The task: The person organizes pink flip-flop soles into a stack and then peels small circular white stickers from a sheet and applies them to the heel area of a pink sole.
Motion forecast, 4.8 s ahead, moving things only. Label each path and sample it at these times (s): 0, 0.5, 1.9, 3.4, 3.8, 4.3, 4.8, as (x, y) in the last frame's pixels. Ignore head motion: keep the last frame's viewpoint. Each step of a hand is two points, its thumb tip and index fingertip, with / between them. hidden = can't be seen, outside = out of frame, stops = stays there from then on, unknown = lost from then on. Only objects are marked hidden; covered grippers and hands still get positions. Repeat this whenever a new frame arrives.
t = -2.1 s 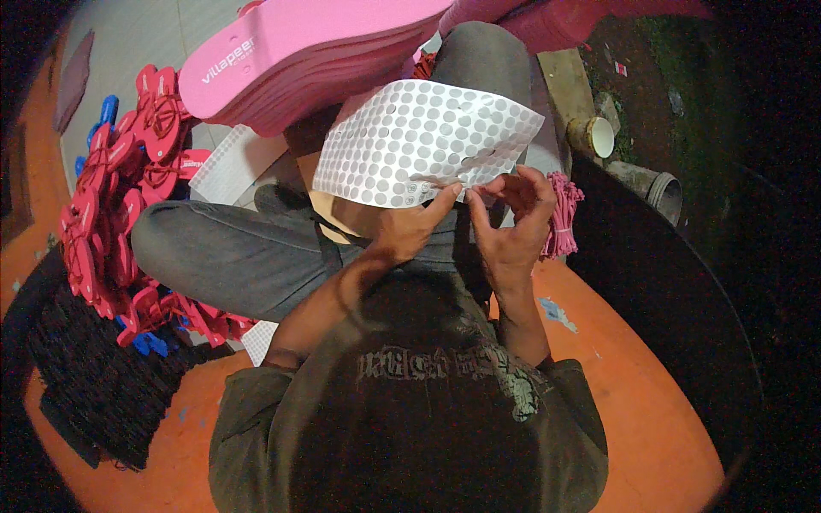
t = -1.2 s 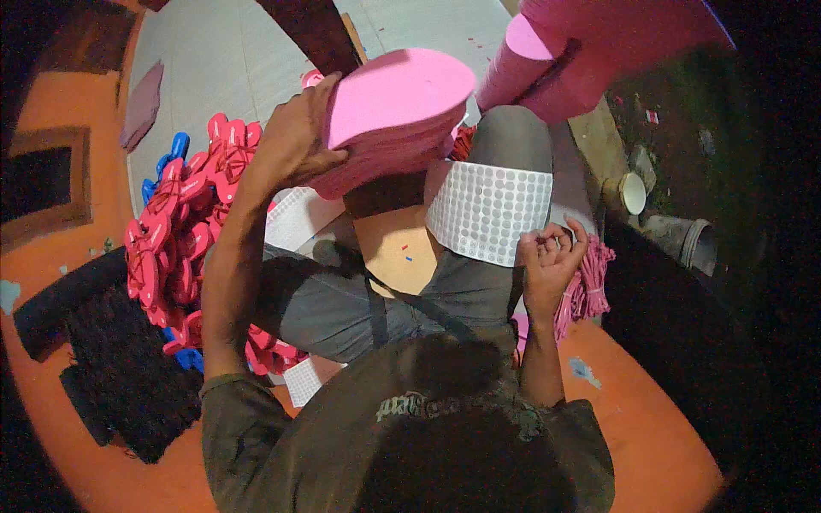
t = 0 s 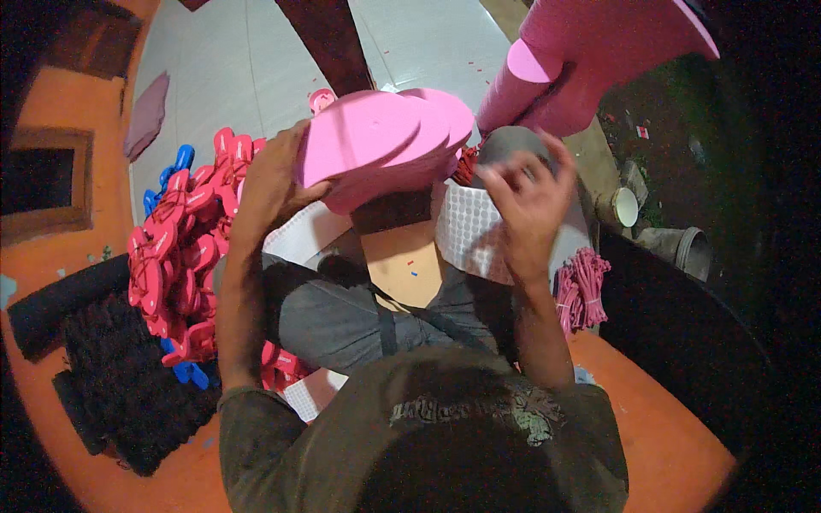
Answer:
bunch of pink flip-flop soles: (368, 132) (359, 141) (370, 141) (384, 135) (429, 85) (384, 75) (159, 225)
left hand: (332, 192)/(308, 123) (332, 190)/(315, 125) (330, 191)/(314, 127) (354, 180)/(332, 127) (374, 163)/(307, 90) (354, 135)/(259, 91) (189, 252)/(152, 250)
right hand: (487, 177)/(538, 139) (410, 115)/(458, 79) (458, 119)/(490, 107) (467, 110)/(470, 123) (375, 52)/outside (308, 113)/outside (418, 247)/(417, 224)

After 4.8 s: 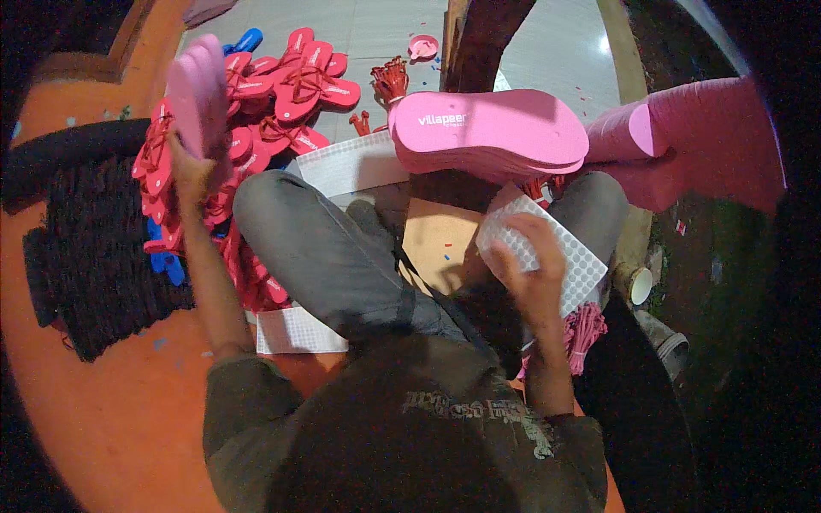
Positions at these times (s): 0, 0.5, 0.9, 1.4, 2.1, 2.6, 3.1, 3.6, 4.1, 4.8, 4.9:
white sheet of round stickers: (552, 250) (552, 250) (552, 250) (552, 250) (552, 250) (552, 250) (552, 250) (569, 277) (558, 224) (535, 93) (535, 86)
white sheet of round stickers: (349, 164) (343, 173) (276, 116) (422, 131) (635, 280) (577, 301) (586, 307) stops
bunch of pink flip-flop soles: (199, 103) (263, 201) (264, 201) (313, 166) (341, 172) (345, 173) (340, 165) stops
left hand: (220, 144)/(178, 128) (311, 249)/(295, 243) (312, 257)/(300, 255) (313, 251)/(304, 251) (279, 227)/(277, 230) (250, 223)/(253, 229) (173, 221)/(182, 223) (503, 347)/(521, 311) (527, 289)/(534, 260) (537, 156)/(531, 114) (542, 144)/(536, 108)
right hand: (491, 244)/(500, 220) (372, 148)/(377, 137) (339, 153)/(318, 138) (517, 196)/(534, 153) (631, 336)/(645, 329) (555, 314)/(568, 307) (598, 297)/(614, 290) (607, 314)/(611, 292) (614, 278)/(636, 265) (623, 168)/(618, 138) (625, 162)/(621, 132)

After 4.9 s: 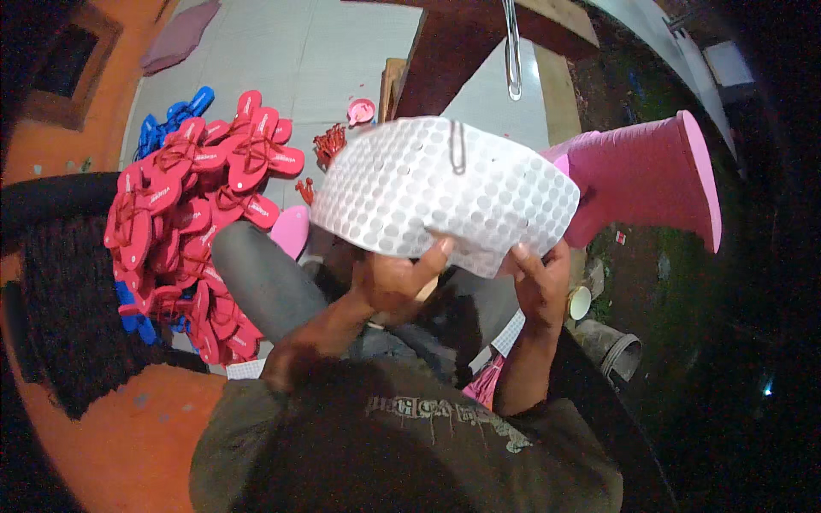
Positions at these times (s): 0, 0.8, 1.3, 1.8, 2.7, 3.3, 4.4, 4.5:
white sheet of round stickers: (445, 192) (429, 180) (389, 207) (343, 222) (409, 240) (383, 238) (392, 230) (393, 228)
left hand: (445, 247)/(443, 216) (451, 223)/(446, 207) (439, 250)/(443, 232) (432, 267)/(440, 257) (429, 294)/(429, 277) (420, 282)/(425, 267) (431, 281)/(425, 260) (430, 280)/(424, 260)
right hand: (517, 246)/(521, 215) (513, 220)/(514, 210) (457, 252)/(464, 235) (454, 272)/(463, 257) (449, 295)/(457, 287) (430, 280)/(441, 274) (445, 277)/(456, 267) (444, 277)/(455, 268)

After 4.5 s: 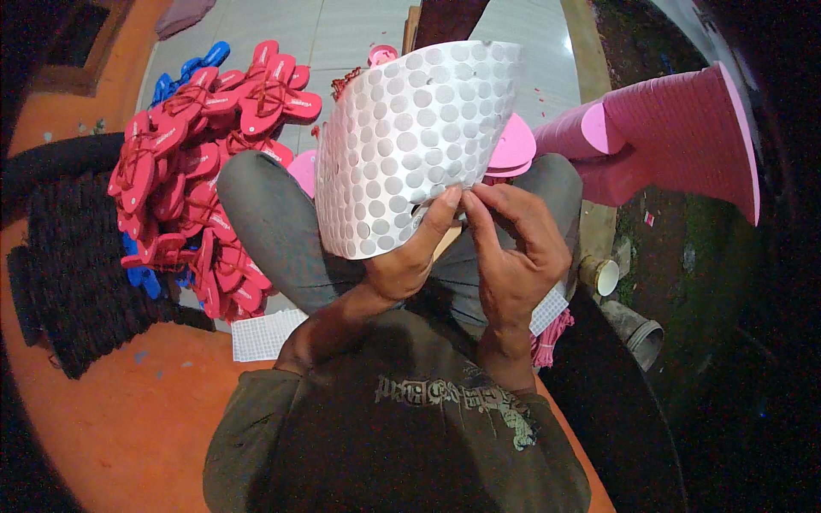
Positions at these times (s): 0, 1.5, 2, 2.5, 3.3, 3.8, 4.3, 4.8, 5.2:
white sheet of round stickers: (410, 141) (403, 144) (415, 128) (425, 134) (374, 139) (399, 111) (402, 117) (443, 231) (476, 255)
left hand: (455, 201)/(448, 176) (459, 193)/(465, 172) (444, 173)/(441, 150) (457, 191)/(454, 161) (414, 158)/(419, 147) (429, 116)/(424, 108) (436, 117)/(431, 113) (473, 306)/(475, 301) (429, 244)/(415, 211)
right hand: (472, 200)/(486, 186) (469, 200)/(514, 178) (509, 201)/(567, 180) (477, 199)/(558, 178) (511, 189)/(576, 171) (531, 142)/(576, 132) (528, 141)/(573, 133) (657, 203)/(673, 199) (494, 224)/(520, 212)

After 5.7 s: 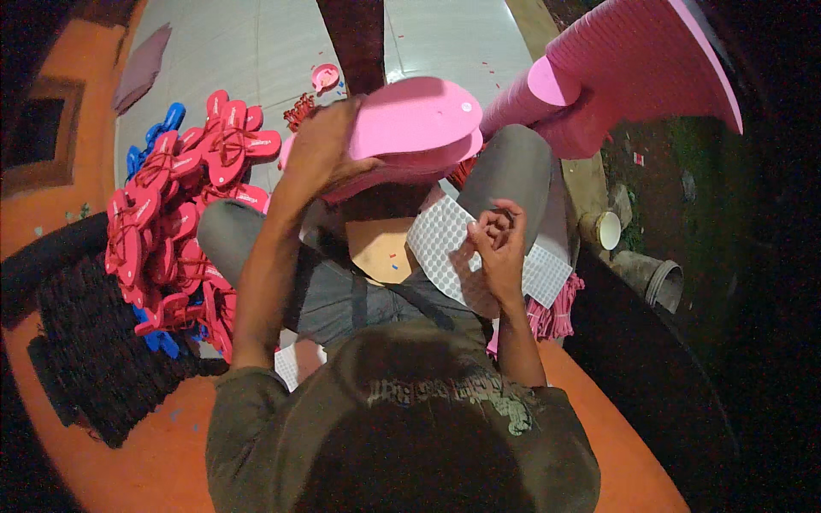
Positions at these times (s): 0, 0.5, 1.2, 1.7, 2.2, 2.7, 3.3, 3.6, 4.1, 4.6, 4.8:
white sheet of round stickers: (452, 250) (452, 250) (452, 250) (452, 250) (452, 250) (452, 250) (452, 250) (452, 250) (452, 250) (452, 240) (495, 239)
bunch of pink flip-flop soles: (398, 119) (387, 133) (386, 133) (362, 106) (340, 117) (378, 125) (388, 121) (83, 252) (270, 210) (282, 207) (282, 207)
left hand: (373, 162)/(360, 97) (356, 170)/(347, 115) (367, 165)/(356, 110) (329, 157)/(305, 99) (312, 166)/(285, 115) (343, 165)/(329, 106) (342, 165)/(328, 104) (129, 274)/(83, 268) (253, 258)/(238, 253) (190, 285)/(193, 280) (404, 319)/(419, 296)
right hand: (471, 225)/(495, 202) (481, 137)/(505, 127) (479, 129)/(511, 123) (492, 135)/(490, 136) (465, 135)/(465, 138) (474, 131)/(473, 142) (486, 125)/(468, 136) (475, 136)/(473, 138) (521, 225)/(531, 210) (493, 276)/(514, 257) (530, 282)/(537, 272)

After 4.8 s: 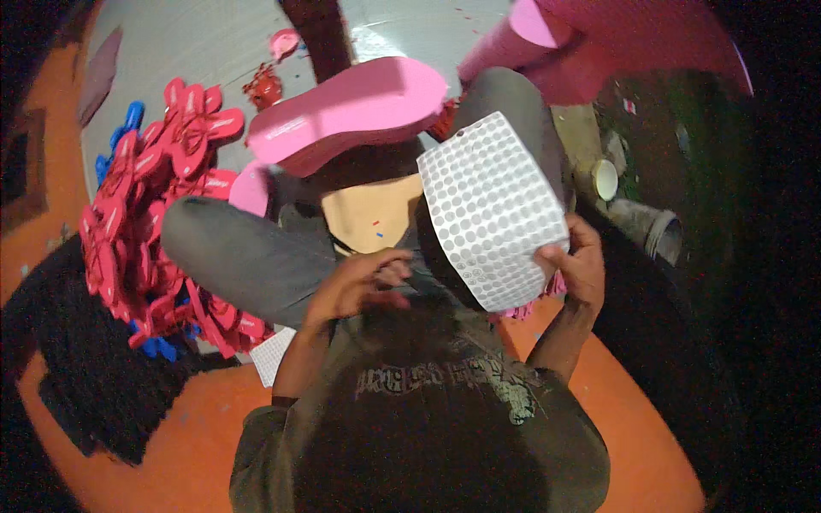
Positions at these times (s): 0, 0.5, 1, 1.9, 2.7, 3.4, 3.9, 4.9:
white sheet of round stickers: (494, 212) (458, 137) (459, 131) (439, 137) (433, 139) (427, 138) (429, 132) (421, 125)
left hand: (395, 298)/(409, 270) (473, 183)/(461, 160) (462, 179)/(456, 159) (460, 176)/(452, 167) (461, 183)/(454, 173) (460, 181)/(461, 165) (461, 172)/(455, 161) (457, 162)/(453, 155)
right hand: (533, 249)/(540, 236) (538, 176)/(550, 165) (482, 194)/(495, 179) (478, 191)/(485, 182) (477, 186)/(484, 179) (479, 181)/(485, 173) (474, 184)/(479, 168) (473, 182)/(476, 168)

